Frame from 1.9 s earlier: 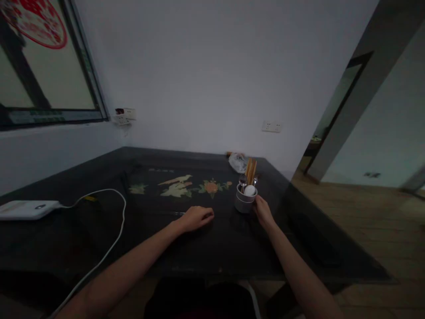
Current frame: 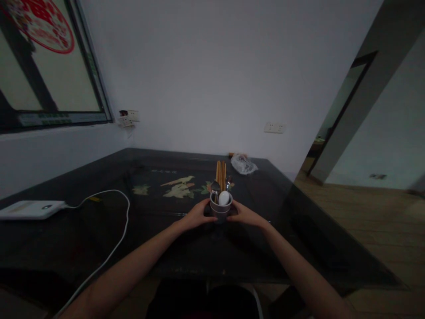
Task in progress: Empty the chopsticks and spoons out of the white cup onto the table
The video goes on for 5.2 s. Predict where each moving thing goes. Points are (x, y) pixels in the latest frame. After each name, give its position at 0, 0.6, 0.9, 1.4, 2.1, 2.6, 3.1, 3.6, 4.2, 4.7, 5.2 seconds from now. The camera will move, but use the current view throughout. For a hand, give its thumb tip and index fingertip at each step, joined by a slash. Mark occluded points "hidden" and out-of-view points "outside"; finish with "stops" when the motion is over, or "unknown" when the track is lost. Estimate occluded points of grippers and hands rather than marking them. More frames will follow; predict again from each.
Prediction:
pair of wooden chopsticks with metal spoon: (217, 181) (217, 181) (217, 181) (218, 182) (216, 183) (217, 183) (216, 182) (217, 183) (209, 175) (176, 161) (173, 181)
left hand: (217, 221)/(216, 199) (210, 216)/(214, 204) (210, 195)/(212, 190) (219, 195)/(218, 192) (218, 193)/(218, 190) (217, 191)/(217, 190) (217, 190)/(218, 188) (217, 190)/(216, 189) (213, 178)/(212, 177) (179, 162)/(179, 159) (170, 188)/(169, 185)
right hand: (227, 221)/(220, 201) (219, 222)/(221, 200) stops

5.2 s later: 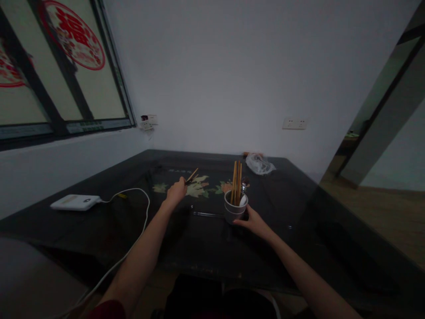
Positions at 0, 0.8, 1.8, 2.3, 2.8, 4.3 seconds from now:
pair of wooden chopsticks with metal spoon: (188, 180) (180, 196) (182, 202) (179, 203) (177, 203) (182, 197)
left hand: (186, 187)/(185, 184) (191, 198)/(189, 193) (184, 201)/(184, 198) unknown

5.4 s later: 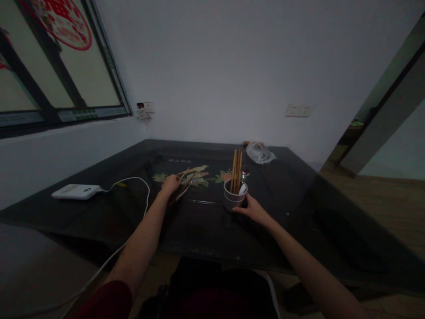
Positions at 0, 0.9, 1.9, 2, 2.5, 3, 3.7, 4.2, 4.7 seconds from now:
bunch of wooden chopsticks with metal spoon: (238, 173) (238, 173) (238, 173) (238, 173) (238, 173) (238, 173) (237, 173) (240, 169) (244, 164)
right hand: (233, 209)/(236, 192) (233, 209)/(235, 191) (233, 209)/(235, 190) (233, 209)/(236, 189) (247, 206)/(242, 190) (240, 179)/(236, 180) (233, 178)/(235, 183) (236, 171)/(237, 177) unknown

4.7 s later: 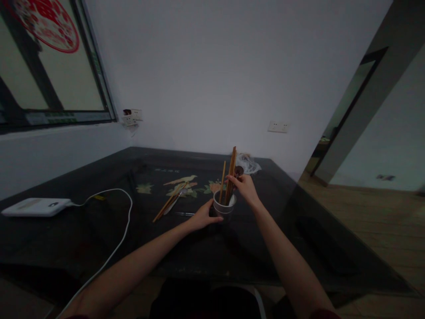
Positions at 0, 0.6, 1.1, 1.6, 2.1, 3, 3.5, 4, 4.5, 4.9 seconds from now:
white cup: (224, 206) (224, 208) (229, 218) (229, 218) (229, 213) (226, 208) stops
bunch of wooden chopsticks with metal spoon: (233, 175) (240, 168) (232, 170) (244, 169) (258, 169) (231, 177) (220, 168) (163, 181) (159, 193) (159, 195)
left hand: (223, 220)/(222, 199) (217, 207)/(213, 184) (224, 203)/(225, 190) (226, 217)/(225, 194) (228, 214)/(228, 196) (220, 201)/(223, 189) (213, 192)/(217, 189) (157, 190)/(159, 190) (155, 198)/(157, 197) (159, 199)/(163, 192)

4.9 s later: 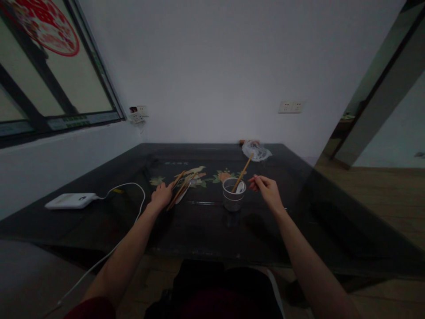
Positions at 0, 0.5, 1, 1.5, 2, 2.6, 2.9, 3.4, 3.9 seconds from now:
single wooden chopstick: (242, 174) (242, 174) (242, 174) (242, 174) (242, 174) (253, 171) (253, 171) (248, 172) (243, 171)
left hand: (170, 190)/(174, 183) (173, 190)/(174, 185) (174, 189)/(174, 185) (213, 179)/(216, 178) (243, 179)/(243, 174) (236, 183)/(241, 181) (240, 186)/(243, 183) (241, 187)/(241, 185) (240, 189)/(240, 187)
right hand: (254, 176)/(249, 182) (254, 176)/(249, 183) (252, 178)/(249, 180) (248, 180)/(244, 180) (245, 199)/(241, 183) (234, 208)/(233, 183) stops

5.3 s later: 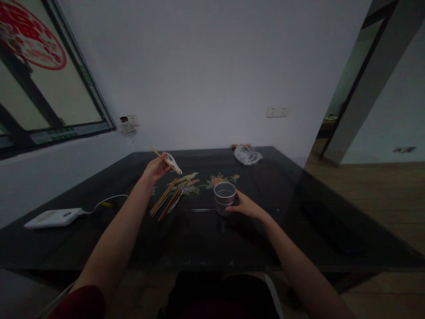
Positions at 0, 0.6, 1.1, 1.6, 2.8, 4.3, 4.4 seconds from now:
white ceramic spoon: (173, 164) (154, 183) (165, 190) (175, 198) (178, 202) hidden (183, 191)
single wooden chopstick: (163, 159) (149, 185) (160, 181) (171, 188) (178, 187) hidden hidden
left hand: (167, 152)/(168, 155) (161, 176)/(157, 180) (169, 180)/(166, 183) (181, 189)/(177, 192) (183, 191)/(185, 191) unknown

